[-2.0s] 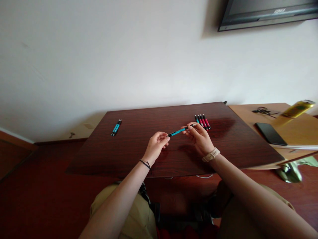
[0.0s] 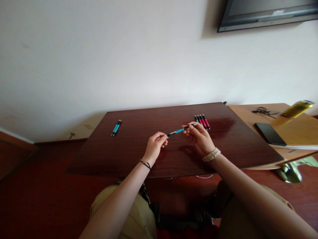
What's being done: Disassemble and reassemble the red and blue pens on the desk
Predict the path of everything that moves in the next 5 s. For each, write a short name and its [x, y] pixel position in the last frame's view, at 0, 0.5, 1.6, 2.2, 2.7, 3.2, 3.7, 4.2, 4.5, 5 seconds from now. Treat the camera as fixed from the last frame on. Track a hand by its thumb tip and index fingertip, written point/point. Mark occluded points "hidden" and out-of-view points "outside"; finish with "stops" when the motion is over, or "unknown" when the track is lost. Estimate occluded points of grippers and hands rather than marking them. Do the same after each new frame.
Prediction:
turquoise and black pen: [178, 131] [178, 132] [172, 138] [169, 137] [171, 137] stops
left hand: [167, 137]/[168, 139] [167, 136]/[167, 139] [169, 137]/[168, 137] [166, 137]/[165, 133] stops
right hand: [191, 126]/[190, 125] [188, 129]/[187, 127] [179, 139]/[179, 137] [180, 138]/[181, 136] [179, 139]/[180, 137] [179, 139]/[180, 137] [179, 140]/[179, 138] [179, 139]/[179, 134] [180, 137]/[180, 140] [180, 136]/[180, 140]

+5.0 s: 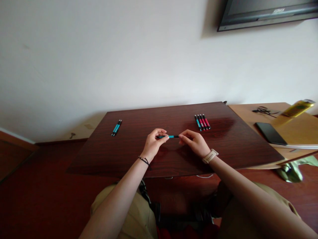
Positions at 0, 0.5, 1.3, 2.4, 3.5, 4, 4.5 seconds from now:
turquoise and black pen: [171, 137] [172, 137] [172, 138] [179, 138] [182, 126] [189, 120] [193, 122]
left hand: [169, 138]/[166, 133] [169, 138]/[167, 133] [170, 138]/[167, 133] [178, 142]/[178, 140] [182, 120]/[179, 115] [188, 112]/[186, 112] [192, 116]/[191, 114]
right hand: [180, 136]/[180, 139] [179, 137]/[180, 139] [179, 136]/[181, 142] [185, 131]/[182, 131] [186, 139]/[185, 131] [193, 132]/[192, 123] [198, 131]/[203, 115]

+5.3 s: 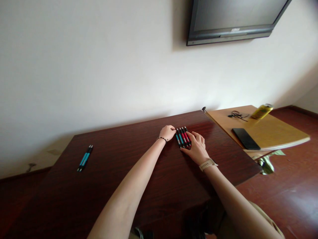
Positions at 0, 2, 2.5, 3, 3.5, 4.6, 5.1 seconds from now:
turquoise and black pen (barrel): [86, 159] [86, 159] [86, 159] [86, 159] [88, 160] [134, 158] [150, 168]
black pen grip with ink refill: hidden hidden hidden hidden hidden [143, 155] [158, 169]
right hand: [182, 148]/[187, 133] [168, 171]/[166, 170] [168, 172]/[165, 171] [167, 173]/[165, 173] [167, 173]/[164, 172] [166, 171]/[163, 166] [162, 170]/[163, 165]

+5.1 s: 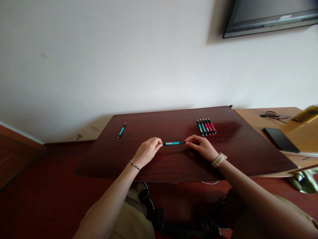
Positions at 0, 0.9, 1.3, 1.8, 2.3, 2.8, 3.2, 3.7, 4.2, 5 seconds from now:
left hand: [161, 145]/[161, 146] [162, 143]/[161, 145] [161, 140]/[161, 147] [162, 138]/[159, 148] [158, 136]/[157, 143] [150, 143]/[152, 143] [152, 142]/[154, 139] [164, 143]/[166, 142] [165, 142]/[165, 140] [167, 143]/[167, 141]

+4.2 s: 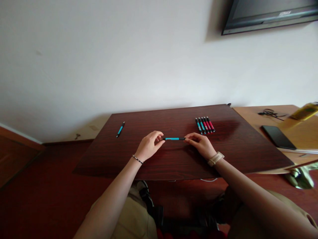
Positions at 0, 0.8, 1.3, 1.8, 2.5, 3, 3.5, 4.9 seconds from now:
turquoise and black pen (barrel): [173, 139] [173, 139] [173, 139] [173, 139] [168, 138] [159, 139] [161, 141] [179, 140]
left hand: [164, 140]/[163, 138] [165, 141]/[166, 139] [166, 141]/[166, 138] [165, 140]/[165, 141] [161, 139]/[161, 143] [151, 141]/[151, 144] [154, 142]/[154, 145] [174, 139]/[174, 140]
right hand: [186, 140]/[186, 138] [186, 140]/[186, 138] [186, 140]/[185, 138] [186, 140]/[186, 138] [186, 140]/[186, 138] [188, 138]/[188, 137] [191, 140]/[190, 140] [194, 138]/[186, 139]

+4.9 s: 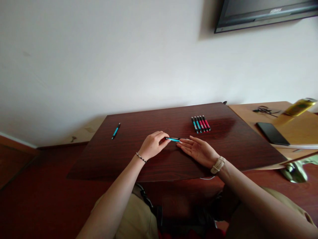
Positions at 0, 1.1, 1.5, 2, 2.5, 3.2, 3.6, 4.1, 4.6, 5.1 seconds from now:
turquoise and black pen (barrel): [174, 140] [150, 140] stops
left hand: [169, 140]/[169, 140] [150, 146]/[152, 142] [151, 149]/[152, 144] stops
right hand: [189, 137]/[182, 139] [186, 141]/[180, 140] [186, 141]/[180, 140] [187, 141]/[180, 140] [187, 141]/[179, 141] [184, 142]/[177, 141] [184, 142]/[177, 141] [183, 142]/[177, 141] [181, 145]/[178, 142] [179, 145]/[178, 141]

